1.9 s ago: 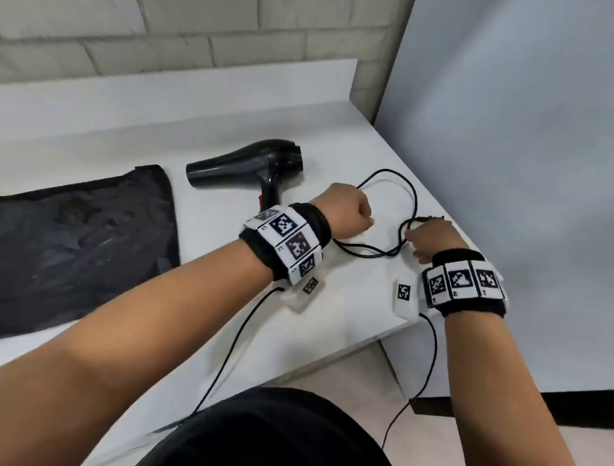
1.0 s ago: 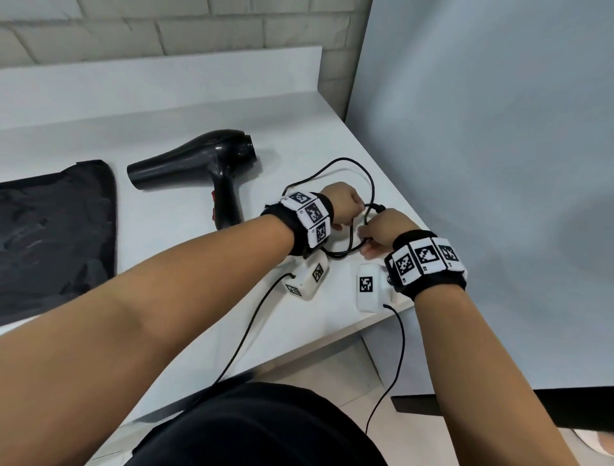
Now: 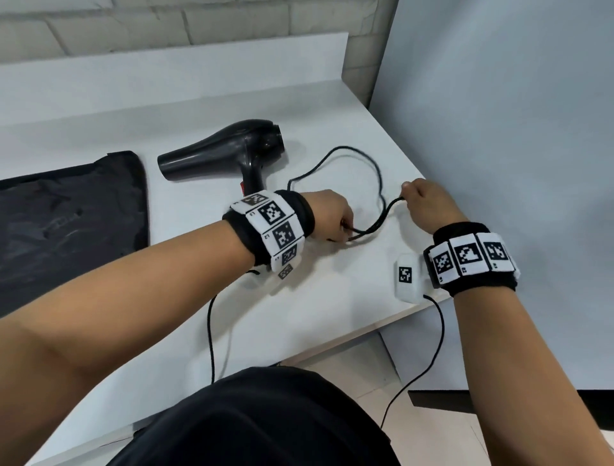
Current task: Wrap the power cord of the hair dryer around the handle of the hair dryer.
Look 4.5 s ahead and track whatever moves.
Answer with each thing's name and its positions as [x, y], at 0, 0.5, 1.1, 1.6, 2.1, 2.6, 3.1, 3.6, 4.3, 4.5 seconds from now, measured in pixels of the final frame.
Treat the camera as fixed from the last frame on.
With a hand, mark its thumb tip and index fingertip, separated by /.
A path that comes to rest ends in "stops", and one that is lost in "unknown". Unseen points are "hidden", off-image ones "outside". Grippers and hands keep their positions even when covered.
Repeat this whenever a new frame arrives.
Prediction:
black hair dryer: [236, 152] [236, 152] [236, 152] [236, 152] [236, 152] [236, 152] [227, 142] [246, 153] [235, 182] [229, 175]
black power cord with plug: [380, 211] [364, 191] [298, 195] [338, 164] [353, 166] [353, 172] [296, 147] [320, 73] [270, 64] [270, 51]
left hand: [349, 238]/[347, 230] [323, 176]/[319, 150] [280, 184]/[277, 197] [282, 175]/[284, 176] [284, 178]/[285, 165] [235, 227]/[269, 209] [269, 178]/[276, 167] [252, 86]/[259, 88] outside/[239, 7] outside
right hand: [404, 183]/[401, 199] [407, 187]/[394, 194] [329, 190]/[310, 193] [382, 184]/[370, 175] [392, 200]/[402, 188] [280, 243]/[277, 247] [309, 104]/[310, 118] [258, 130]/[276, 100] [223, 124]/[230, 100] [218, 116]/[219, 87]

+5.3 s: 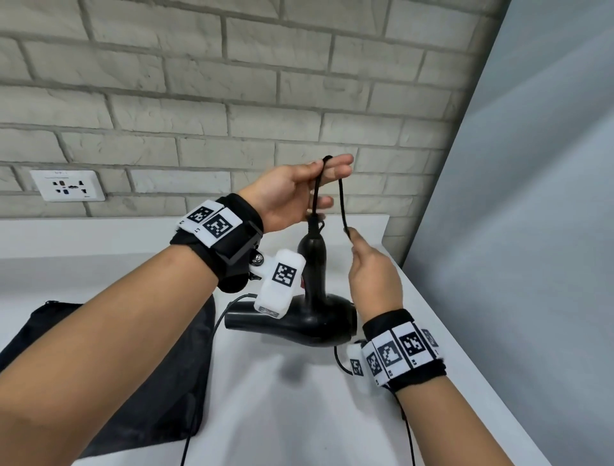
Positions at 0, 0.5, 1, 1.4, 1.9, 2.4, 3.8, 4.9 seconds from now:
black hair dryer: [309, 309] [308, 307] [273, 315] [313, 329] [310, 353] [308, 356] [299, 308] [307, 345]
black power cord with plug: [342, 207] [318, 205] [318, 229] [336, 192] [352, 225] [350, 223] [317, 190] [341, 215]
left hand: [321, 164]/[352, 163] [305, 136]/[335, 127] [315, 154]/[340, 149] [321, 166]/[366, 204] [355, 189]/[362, 227] [351, 186]/[348, 225] [310, 153]/[337, 197] [340, 176]/[328, 208]
right hand: [357, 249]/[346, 223] [333, 276]/[320, 247] [334, 223]/[323, 225] [353, 164]/[341, 167] [369, 203]/[353, 210] [363, 187]/[364, 219] [326, 161]/[317, 167] [352, 196]/[346, 211]

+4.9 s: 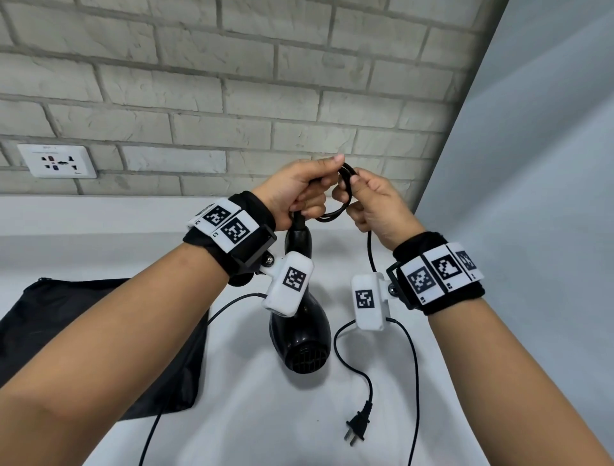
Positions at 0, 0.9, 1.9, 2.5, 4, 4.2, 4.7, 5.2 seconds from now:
black hair dryer: [301, 322] [303, 305] [302, 297] [305, 310] [312, 323] [334, 314] [327, 306] [320, 310]
black power cord with plug: [338, 192] [317, 164] [327, 175] [344, 191] [360, 184] [356, 186] [353, 188] [349, 194]
left hand: [337, 152]/[324, 184] [291, 133]/[317, 137] [317, 134]/[353, 187] [339, 152]/[339, 183] [329, 160]/[335, 193] [331, 162]/[343, 182] [328, 157]/[335, 176] [336, 157]/[348, 174]
right hand: [349, 174]/[342, 188] [378, 192]/[362, 203] [343, 138]/[332, 151] [364, 174]/[347, 174] [381, 148]/[384, 174] [374, 154]/[377, 179] [373, 168]/[362, 182] [367, 168]/[357, 187]

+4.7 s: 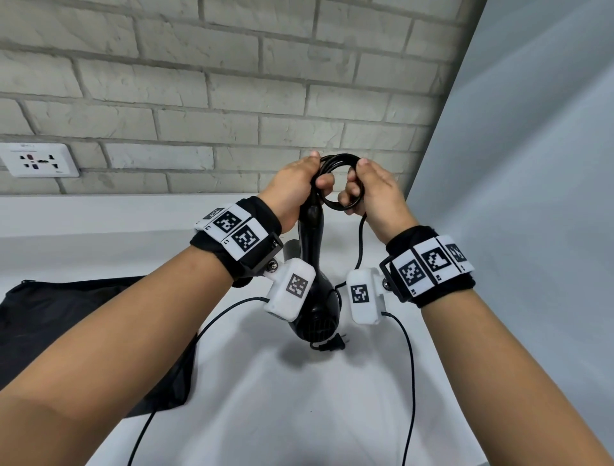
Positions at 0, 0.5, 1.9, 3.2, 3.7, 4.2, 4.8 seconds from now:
black hair dryer: [317, 298] [310, 303] [300, 301] [283, 279] [293, 306] [291, 321] [292, 308]
black power cord with plug: [340, 181] [336, 186] [331, 181] [281, 166] [315, 181] [339, 193] [323, 186]
left hand: [315, 150]/[322, 169] [322, 149]/[335, 166] [313, 148]/[318, 172] [249, 140]/[263, 159] [290, 159]/[299, 179] [320, 170]/[323, 194] [303, 154]/[308, 178]
right hand: [360, 160]/[349, 174] [353, 160]/[344, 179] [349, 220]/[340, 228] [338, 308]/[337, 304] [333, 197]/[339, 191] [330, 201]/[340, 196] [351, 283]/[349, 293]

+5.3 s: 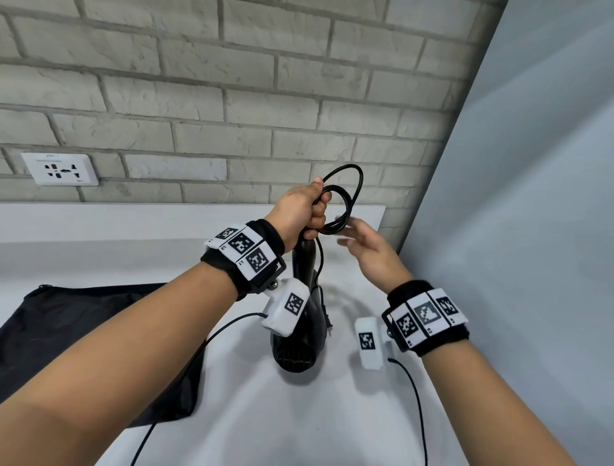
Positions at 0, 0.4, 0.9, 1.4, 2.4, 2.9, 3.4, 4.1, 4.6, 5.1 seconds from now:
black hair dryer: [303, 331] [308, 327] [304, 333] [294, 342] [301, 332] [284, 343] [309, 338] [315, 325] [318, 326] [306, 314]
black power cord with plug: [339, 207] [330, 197] [337, 210] [336, 217] [332, 213] [346, 228] [335, 209] [332, 203] [333, 207] [316, 194]
left hand: [320, 175]/[325, 198] [312, 164]/[316, 188] [323, 178]/[321, 203] [336, 177]/[327, 209] [328, 221]/[316, 203] [342, 199]/[345, 223] [325, 179]/[325, 197] [330, 179]/[314, 191] [332, 182]/[316, 192] [307, 166]/[293, 180]
right hand: [351, 246]/[337, 225] [333, 250]/[327, 258] [363, 196]/[347, 193] [337, 213]/[353, 210] [329, 221]/[325, 226] [355, 181]/[349, 185] [339, 206]/[329, 205] [344, 205]/[344, 210] [354, 231]/[353, 236] [353, 337]/[342, 334]

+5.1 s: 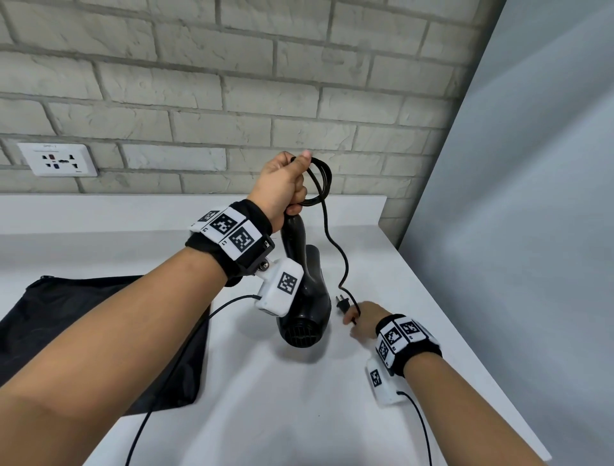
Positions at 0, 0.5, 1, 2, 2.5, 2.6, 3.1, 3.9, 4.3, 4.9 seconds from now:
black hair dryer: [307, 303] [304, 299] [305, 321] [313, 330] [312, 336] [315, 338] [311, 321] stops
black power cord with plug: [317, 183] [304, 179] [322, 203] [329, 205] [344, 214] [343, 215] [323, 195] [330, 200] [336, 201] [337, 201]
left hand: [307, 153]/[293, 167] [289, 147]/[281, 163] [308, 171]/[302, 187] [315, 170]/[316, 189] [333, 178]/[331, 198] [331, 175]/[331, 197] [310, 149]/[315, 179] [325, 161]/[315, 186] [335, 176]/[321, 185] [327, 166]/[319, 186]
right hand: [354, 326]/[343, 323] [364, 281]/[356, 284] [345, 189]/[354, 181] [346, 198]/[355, 207] [345, 213]/[355, 188] [337, 212]/[337, 192] [364, 279]/[360, 291] [347, 243]/[337, 245] [332, 240]/[319, 227] [332, 221]/[324, 221]

